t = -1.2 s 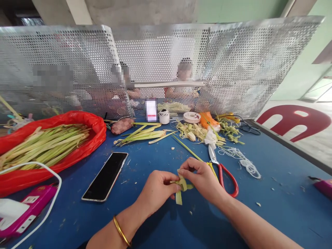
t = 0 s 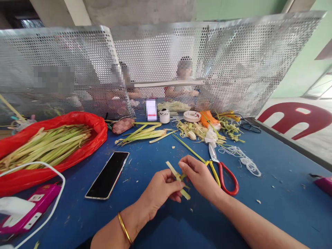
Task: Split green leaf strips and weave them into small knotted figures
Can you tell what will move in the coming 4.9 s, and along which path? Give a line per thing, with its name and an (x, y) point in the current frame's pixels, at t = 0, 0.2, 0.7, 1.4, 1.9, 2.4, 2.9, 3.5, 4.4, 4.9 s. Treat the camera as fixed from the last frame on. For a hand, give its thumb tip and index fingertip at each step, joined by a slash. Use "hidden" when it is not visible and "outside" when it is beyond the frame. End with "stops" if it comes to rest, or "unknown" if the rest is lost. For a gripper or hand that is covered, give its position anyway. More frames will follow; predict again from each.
knotted green leaf figure: (179, 180) (175, 173) (175, 175) (169, 166) (173, 164) (169, 165) (170, 166) (172, 167) (173, 167) (170, 169)
left hand: (187, 183)/(184, 182) (182, 174)/(181, 176) (182, 175)/(180, 180) (174, 167)/(173, 167) (179, 168)/(181, 169) (173, 164)/(173, 162) (173, 164)/(174, 161) (178, 169)/(178, 169) (177, 169)/(178, 168) (176, 171)/(173, 164)
right hand: (178, 164)/(180, 170) (178, 167)/(180, 173) (180, 164)/(182, 172) (177, 172)/(182, 182) (170, 172)/(168, 181) (167, 187)/(168, 197) (170, 182)/(171, 197) (176, 173)/(178, 184) (176, 177)/(180, 189) (176, 183)/(177, 195)

